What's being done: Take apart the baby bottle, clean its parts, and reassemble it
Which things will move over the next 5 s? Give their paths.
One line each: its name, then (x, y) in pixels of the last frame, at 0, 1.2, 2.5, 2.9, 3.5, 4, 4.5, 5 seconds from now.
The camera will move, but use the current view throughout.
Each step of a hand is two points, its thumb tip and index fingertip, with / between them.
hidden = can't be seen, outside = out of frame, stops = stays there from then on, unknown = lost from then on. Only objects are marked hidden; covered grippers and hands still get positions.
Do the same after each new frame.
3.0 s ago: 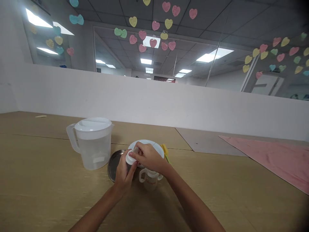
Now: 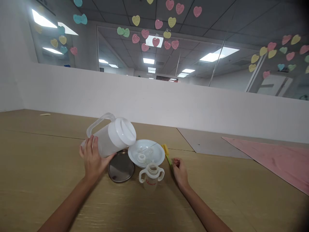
translucent lidded pitcher: (111, 137) hidden (94, 140) stops
yellow sponge brush with green handle: (168, 154) (168, 154) (168, 154) (168, 154) (168, 154) (168, 154) (173, 153) (173, 146)
right hand: (173, 163)/(173, 160) (173, 166)/(171, 162) (170, 168)/(170, 162) (170, 167)/(172, 159) (180, 165)/(179, 148) (177, 161)/(175, 152) (175, 164)/(173, 161) (174, 161)/(172, 156)

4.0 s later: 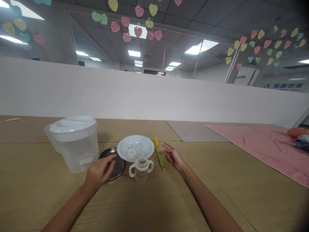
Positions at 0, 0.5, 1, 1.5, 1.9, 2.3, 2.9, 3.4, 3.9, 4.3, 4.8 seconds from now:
yellow sponge brush with green handle: (158, 151) (161, 145) (160, 138) (160, 136) (155, 138) (164, 135) (147, 145) (150, 141) (150, 142) (151, 141) (152, 140)
clear dome bottle cap: (140, 150) (140, 150) (140, 150) (140, 150) (140, 150) (140, 150) (140, 150) (140, 150) (140, 150) (140, 146) (140, 141)
clear bottle straw with disc and white weight: hidden hidden hidden (138, 137) (144, 139) (140, 135) (106, 155) (111, 159) (107, 160) (107, 162) (107, 163)
left hand: (113, 163)/(116, 156) (131, 144)/(131, 144) (134, 148)/(134, 150) (139, 137)/(139, 136) (146, 134)/(145, 135) (140, 130)/(141, 131) (113, 145)/(112, 149) (124, 142)/(123, 144) (114, 148)/(115, 150) (137, 144)/(141, 142) (140, 142)/(142, 136)
right hand: (166, 151)/(164, 144) (165, 155)/(162, 152) (163, 152)/(161, 147) (164, 148)/(162, 145) (160, 153)/(157, 144) (165, 149)/(163, 143) (159, 156)/(154, 150) (160, 154)/(158, 149) (160, 154)/(157, 151) (160, 153)/(159, 150) (161, 152)/(159, 150)

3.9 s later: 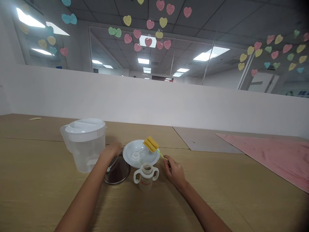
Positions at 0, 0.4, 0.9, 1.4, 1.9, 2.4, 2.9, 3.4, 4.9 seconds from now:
clear dome bottle cap: (144, 153) (144, 150) (145, 147) (152, 135) (152, 150) (127, 139) (120, 148) (114, 157) (114, 157)
left hand: (120, 151)/(120, 153) (142, 149)/(146, 147) (146, 148)/(147, 142) (148, 133)/(148, 129) (149, 143)/(143, 149) (124, 144)/(130, 137) (122, 151)/(119, 148) (140, 156)/(142, 157) (119, 167)/(120, 164)

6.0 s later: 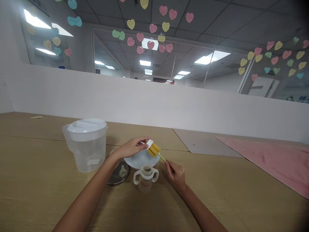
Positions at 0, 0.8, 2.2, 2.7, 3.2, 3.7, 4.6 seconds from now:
yellow sponge brush with green handle: (157, 153) (155, 151) (153, 153) (153, 153) (153, 153) (153, 153) (163, 145)
white screw collar ring: (149, 144) (132, 143) (121, 172) stops
left hand: (149, 146)/(151, 139) (132, 148)/(132, 142) (129, 172)/(122, 167) (124, 166)/(119, 164) (123, 167)/(120, 167) (120, 171)/(119, 170) (148, 189)/(155, 172)

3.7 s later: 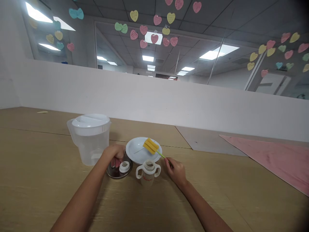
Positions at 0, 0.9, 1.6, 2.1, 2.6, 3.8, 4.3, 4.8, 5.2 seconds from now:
yellow sponge brush with green handle: (155, 150) (165, 142) (155, 148) (161, 154) (171, 142) (166, 154) (165, 157) (167, 162) (167, 162)
baby bottle body with handles: (148, 174) (150, 177) (138, 140) (149, 148) (134, 132) (149, 174) stops
clear bottle straw with disc and white weight: (115, 162) (115, 162) (115, 162) (115, 162) hidden hidden hidden hidden (121, 141)
thin wire straw brush: (140, 150) (140, 150) (140, 150) (140, 150) (140, 150) (140, 150) (140, 150) (140, 150) (146, 139)
left hand: (122, 165)/(122, 165) (151, 184)/(157, 168) (141, 144)/(148, 136) (151, 152)/(160, 150) (138, 137)/(146, 134) (147, 157)/(150, 149) unknown
right hand: (167, 160)/(165, 161) (173, 157)/(170, 155) (169, 157)/(166, 154) (165, 159)/(164, 157) (180, 154)/(177, 153) (171, 159)/(170, 165) (170, 164)/(169, 166) (159, 148)/(151, 140) (148, 146)/(144, 146)

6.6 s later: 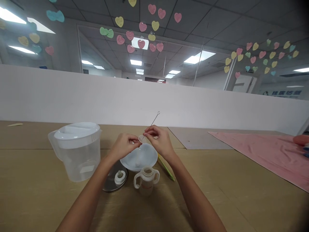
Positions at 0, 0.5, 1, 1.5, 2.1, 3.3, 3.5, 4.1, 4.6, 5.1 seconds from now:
clear bottle straw with disc and white weight: (142, 144) (143, 145) (146, 147) (145, 149) (143, 150) (143, 163) (136, 153) (149, 154) (153, 154) (155, 155)
thin wire straw brush: (152, 124) (153, 125) (146, 129) (148, 134) (147, 134) (154, 134) (150, 141) (145, 149) (138, 160) (138, 160)
left hand: (142, 143)/(141, 146) (145, 142)/(147, 147) (148, 144)/(148, 149) (148, 146)/(146, 152) (147, 144)/(145, 149) (141, 164)/(140, 166) (140, 151)/(140, 155) (147, 154)/(149, 160) (123, 169)/(123, 166) (119, 176)/(119, 172)
right hand: (146, 134)/(146, 133) (151, 127)/(149, 130) (151, 127)/(149, 121) (152, 128)/(150, 120) (150, 131)/(148, 126) (163, 125)/(160, 123) (158, 135)/(154, 133) (147, 148)/(146, 142) (149, 151)/(147, 143) (151, 148)/(149, 141)

